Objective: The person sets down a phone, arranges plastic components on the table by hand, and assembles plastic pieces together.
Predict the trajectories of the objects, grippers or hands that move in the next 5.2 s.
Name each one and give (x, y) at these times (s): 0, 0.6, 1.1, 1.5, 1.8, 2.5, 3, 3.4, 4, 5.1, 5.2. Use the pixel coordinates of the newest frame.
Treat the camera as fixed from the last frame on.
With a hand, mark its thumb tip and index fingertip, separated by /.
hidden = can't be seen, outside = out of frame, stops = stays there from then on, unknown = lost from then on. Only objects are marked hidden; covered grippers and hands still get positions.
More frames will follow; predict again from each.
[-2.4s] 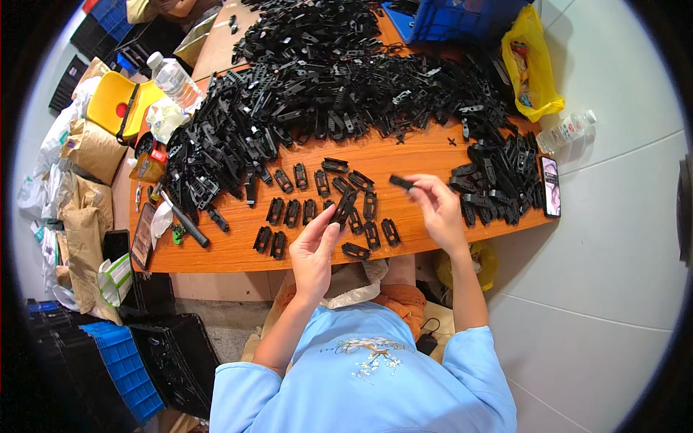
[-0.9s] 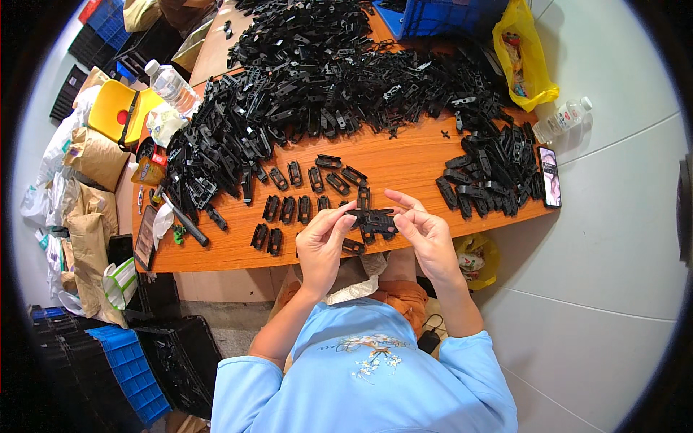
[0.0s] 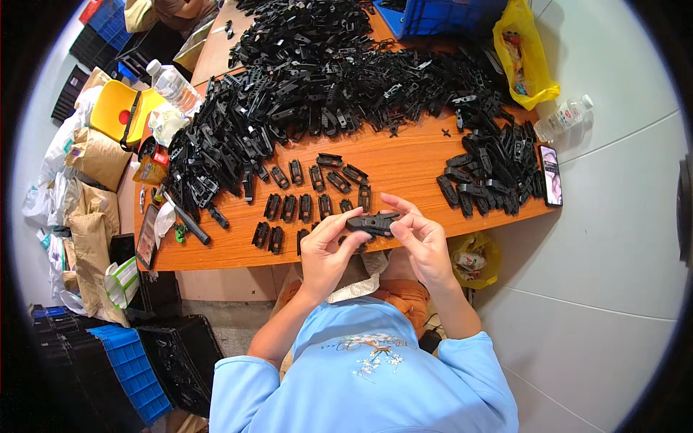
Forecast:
black plastic lever piece: (370, 221) (367, 231) (384, 223) (476, 164) (458, 156) (458, 156) (458, 156) (458, 156) (458, 156) hidden hidden
black plastic housing shell: (377, 228) (369, 236) (385, 226) (477, 166) (458, 157) (458, 157) (458, 157) (458, 157) (458, 157) hidden hidden
black plastic housing shell: (387, 220) (387, 220) (387, 220) (387, 220) (387, 220) (398, 211) (404, 205) (405, 205) (403, 205) (407, 208) (410, 211)
black plastic lever piece: hidden hidden hidden hidden hidden hidden hidden hidden hidden (506, 116) (516, 128)
left hand: (361, 230)/(359, 209) (357, 242)/(357, 220) (365, 238)/(364, 214) (324, 220)/(328, 202) (296, 223)/(299, 208) (352, 214)/(356, 200) (361, 129)/(369, 124) (365, 141)/(375, 133) (459, 111)/(480, 95) (501, 122)/(501, 112) (510, 132)/(508, 123)
right hand: (395, 227)/(389, 236) (380, 245)/(385, 225) (405, 223)/(409, 213) (487, 162)/(492, 164) (434, 182)/(444, 175) (399, 226)/(401, 215) (406, 218)/(408, 208) (402, 219)/(406, 207) (400, 221)/(402, 209) (395, 224)/(398, 211) (395, 225)/(397, 211)

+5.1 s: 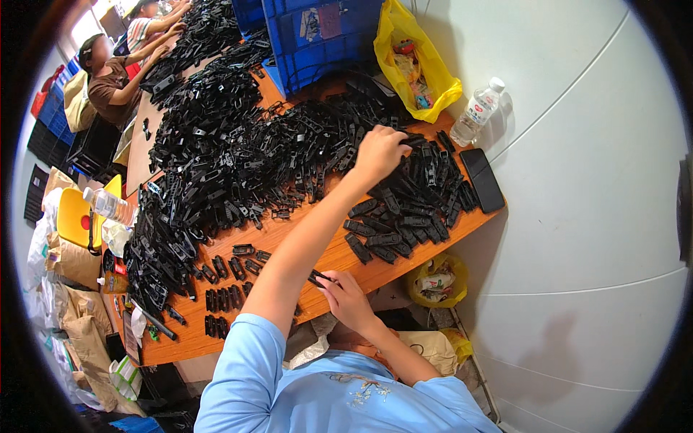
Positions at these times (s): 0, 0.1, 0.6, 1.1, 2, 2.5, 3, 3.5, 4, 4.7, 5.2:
black plastic housing shell: (319, 279) (324, 281) (317, 278) (316, 278) (299, 301) (281, 297) (283, 296) (276, 312) (281, 312) (452, 176) hidden
black plastic lever piece: (410, 141) (425, 149) (389, 159) (356, 154) (280, 265) (281, 273) (283, 280) (284, 298) (289, 300) (452, 170) hidden
left hand: (406, 150)/(403, 139) (419, 155)/(416, 146) (379, 167)/(388, 155) (351, 160)/(358, 138) (275, 267)/(270, 251) (264, 278)/(265, 257) (270, 287)/(269, 266) (265, 304)/(268, 286) (269, 302)/(275, 285) (275, 300)/(276, 277) (231, 297)/(238, 296)
right hand: (324, 291)/(320, 279) (324, 292)/(319, 280) (325, 290)/(321, 278) (324, 290)/(320, 279) (327, 303)/(319, 298) (314, 293)/(307, 290) (311, 297)/(305, 291) (302, 312)/(302, 281) (302, 316)/(302, 297) (453, 184)/(462, 177) (378, 174)/(387, 164)

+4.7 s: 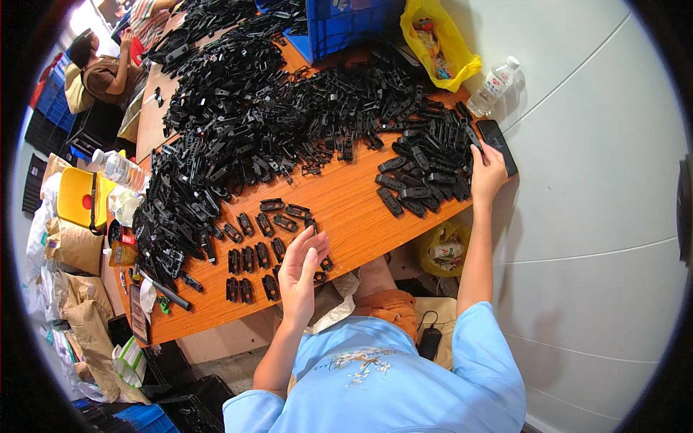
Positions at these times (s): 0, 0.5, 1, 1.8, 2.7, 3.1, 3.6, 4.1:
black plastic lever piece: (390, 128) (390, 128) (375, 142) (281, 295) (310, 275) (324, 262) (326, 264) (326, 268)
black plastic housing shell: (326, 262) (326, 262) (326, 262) (326, 262) (355, 271) (339, 270) (335, 270) (333, 272)
left hand: (312, 251)/(312, 229) (264, 251)/(275, 247) (241, 257)/(243, 239) (278, 296)/(275, 280) (299, 275)/(310, 260) (315, 278)/(312, 254) (314, 282)/(313, 259) (313, 284)/(315, 264)
right hand: (474, 148)/(481, 143) (405, 135)/(413, 127) (380, 143)/(384, 138) (336, 266)/(333, 254) (364, 273)/(364, 268) (348, 272)/(343, 268) stops

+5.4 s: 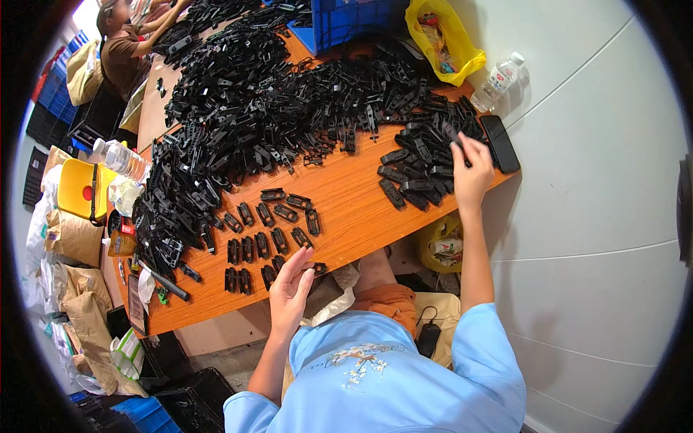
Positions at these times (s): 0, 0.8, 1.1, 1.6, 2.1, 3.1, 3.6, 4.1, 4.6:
black plastic lever piece: (371, 120) (371, 114) (364, 120) (316, 288) (263, 276) (303, 261) (305, 262) (308, 264) (306, 277)
black plastic housing shell: (317, 267) (317, 267) (317, 267) (317, 267) (317, 265) (317, 265) (316, 266) (319, 268) (314, 282)
left hand: (312, 273)/(304, 248) (289, 278)/(289, 261) (294, 278)/(295, 261) (308, 296)/(304, 276) (250, 288)/(246, 270) (292, 270)/(288, 253) (295, 272)/(290, 254) (299, 276)/(295, 258) (302, 289)/(296, 271)
right hand: (453, 148)/(459, 137) (370, 122)/(379, 110) (368, 117)/(378, 100) (330, 277)/(326, 275) (334, 274)/(318, 265) (329, 269)/(325, 273) (329, 270)/(324, 274) (330, 275)/(324, 274) (326, 278)/(321, 251)

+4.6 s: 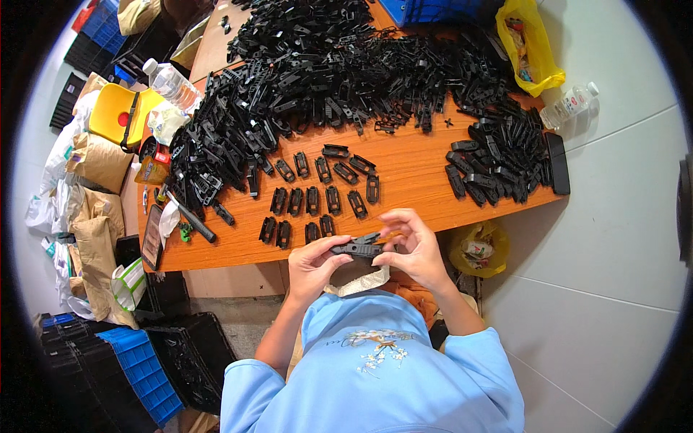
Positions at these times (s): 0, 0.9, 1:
black plastic lever piece: (358, 245) (526, 173) (525, 171)
black plastic housing shell: (362, 251) (528, 177) (527, 175)
left hand: (345, 257)/(345, 236) (368, 247)/(368, 221) (368, 245)/(369, 220)
right hand: (377, 250)/(379, 221) (522, 166)/(529, 164) (519, 163)/(526, 161)

